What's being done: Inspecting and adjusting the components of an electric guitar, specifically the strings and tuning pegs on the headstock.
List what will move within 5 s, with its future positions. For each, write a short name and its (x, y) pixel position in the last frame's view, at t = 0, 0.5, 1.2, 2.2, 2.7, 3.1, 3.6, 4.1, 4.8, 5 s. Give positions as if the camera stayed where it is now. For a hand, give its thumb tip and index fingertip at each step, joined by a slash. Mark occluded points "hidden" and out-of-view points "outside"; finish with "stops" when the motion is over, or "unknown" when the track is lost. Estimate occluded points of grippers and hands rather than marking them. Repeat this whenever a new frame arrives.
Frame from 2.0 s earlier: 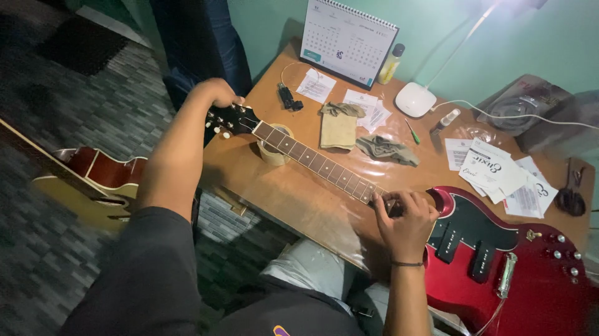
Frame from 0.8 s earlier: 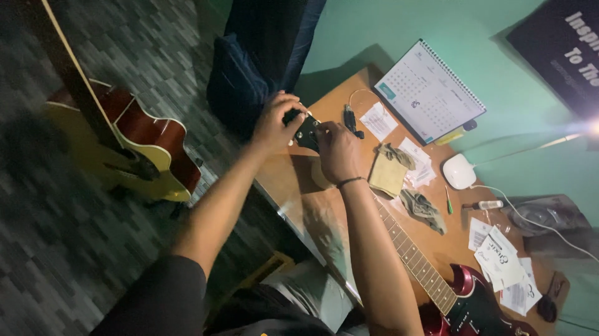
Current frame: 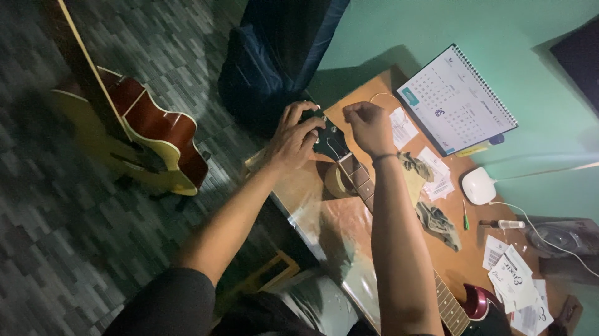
left hand: (313, 133)/(321, 130) (333, 160)/(324, 131) (333, 167)/(321, 134) stops
right hand: (348, 117)/(344, 115) (324, 114)/(326, 117) (322, 115)/(328, 117) (324, 113)/(324, 115) (327, 125)/(322, 123) (330, 121)/(327, 123) (329, 119)/(329, 123) (330, 115)/(326, 117) (322, 116)/(324, 121) (325, 118)/(323, 122)

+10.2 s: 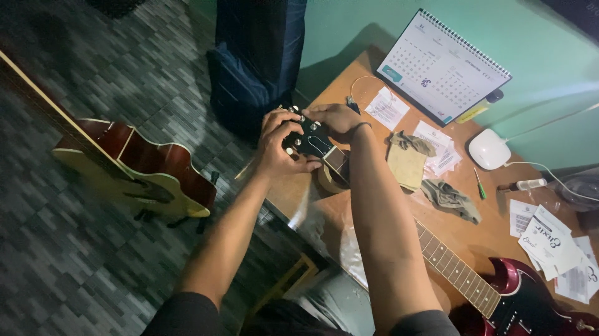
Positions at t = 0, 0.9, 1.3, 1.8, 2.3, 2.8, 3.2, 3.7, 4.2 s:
right hand: (305, 112)/(308, 115) (308, 114)/(310, 114) (306, 114)/(308, 114) (314, 120)/(314, 119) (307, 113)/(305, 111) (305, 115)/(308, 117) (304, 114)/(303, 114) (307, 114)/(307, 116) (294, 110)/(296, 119)

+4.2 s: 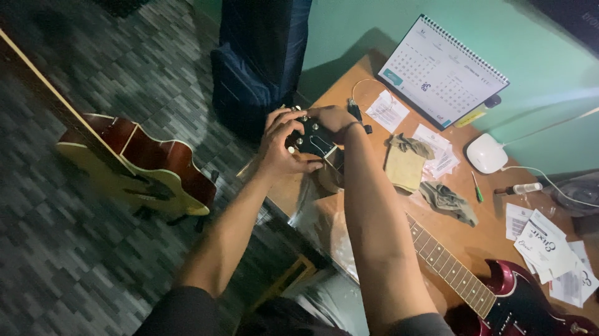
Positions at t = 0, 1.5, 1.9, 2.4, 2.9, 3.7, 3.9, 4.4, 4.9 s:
right hand: (296, 110)/(298, 118) (304, 107)/(305, 110) (310, 111)/(312, 111) (307, 118)/(307, 114) (303, 113)/(303, 114) (306, 118)/(309, 116) (319, 125)/(319, 116) (304, 108)/(306, 110) (306, 112)/(309, 115)

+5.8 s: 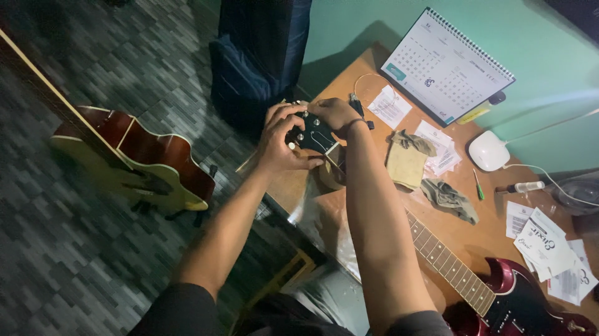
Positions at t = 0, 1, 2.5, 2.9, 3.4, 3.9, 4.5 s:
thin metal guitar string: (311, 113) (311, 113) (421, 239) outside outside outside outside
left hand: (325, 160)/(303, 132) (325, 162)/(303, 133) (417, 218)/(423, 203) outside/(483, 325) outside outside outside
right hand: (306, 107)/(310, 112) (305, 106)/(306, 110) (431, 269)/(430, 267) outside outside outside outside

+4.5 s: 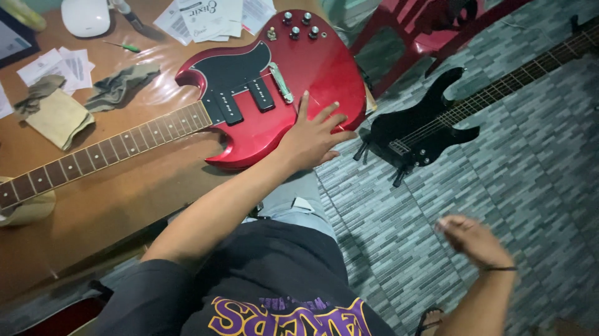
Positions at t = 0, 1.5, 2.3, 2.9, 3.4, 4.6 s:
thin metal guitar string: (384, 173) (372, 168) (346, 188) (324, 188) (331, 180) hidden
left hand: (336, 157)/(355, 134) (357, 186)/(375, 192) (345, 170)/(347, 154) (360, 214)/(351, 215) (342, 221)/(356, 222) outside
right hand: (440, 222)/(437, 232) (390, 174)/(383, 180) (387, 254)/(392, 277) (332, 166)/(328, 159) (346, 184)/(344, 189) unknown

